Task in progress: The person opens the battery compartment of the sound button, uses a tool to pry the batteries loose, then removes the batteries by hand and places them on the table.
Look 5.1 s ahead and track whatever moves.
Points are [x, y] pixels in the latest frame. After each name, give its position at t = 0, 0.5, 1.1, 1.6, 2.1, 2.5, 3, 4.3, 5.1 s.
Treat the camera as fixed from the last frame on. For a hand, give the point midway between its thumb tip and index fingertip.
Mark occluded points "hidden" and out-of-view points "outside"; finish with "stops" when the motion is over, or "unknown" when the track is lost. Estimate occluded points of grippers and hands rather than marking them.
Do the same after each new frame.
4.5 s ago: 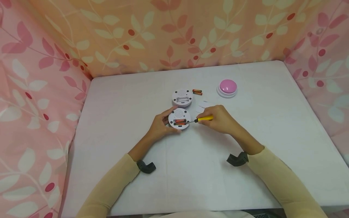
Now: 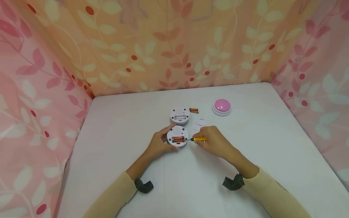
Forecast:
yellow-handled screwdriver: [198, 139] [197, 138] [201, 136] [202, 136] [202, 136] [201, 137] [203, 134] [195, 135] [200, 133]
right hand: [193, 141] [193, 140] [196, 138] [197, 138] [197, 138] [196, 139] [198, 136] [191, 137] [196, 135]

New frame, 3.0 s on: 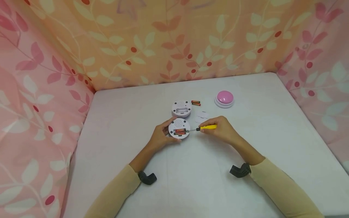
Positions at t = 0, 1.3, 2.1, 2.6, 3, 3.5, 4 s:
yellow-handled screwdriver: [205, 128] [197, 129] [202, 127] [204, 128] [204, 128] [205, 127] [201, 128]

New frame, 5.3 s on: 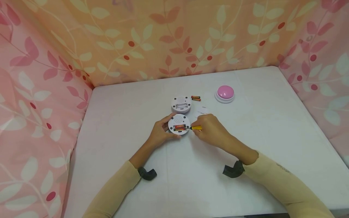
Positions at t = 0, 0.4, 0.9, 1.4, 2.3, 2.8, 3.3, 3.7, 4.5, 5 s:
yellow-handled screwdriver: [196, 128] [195, 129] [197, 127] [202, 125] [204, 123] [205, 123] [205, 122] [205, 122] [211, 119] [217, 119]
right hand: [191, 130] [191, 131] [192, 130] [196, 127] [199, 125] [199, 124] [199, 123] [199, 123] [205, 120] [212, 119]

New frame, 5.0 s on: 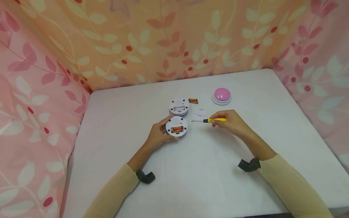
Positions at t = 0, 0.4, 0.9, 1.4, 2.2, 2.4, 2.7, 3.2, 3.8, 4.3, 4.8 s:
yellow-handled screwdriver: [213, 120] [223, 118] [227, 116] [227, 119] [227, 120] [226, 120] [224, 123] [227, 125] stops
right hand: [210, 121] [220, 118] [225, 117] [226, 119] [225, 121] [225, 121] [224, 120] [217, 115] [194, 123] [184, 129] [182, 130]

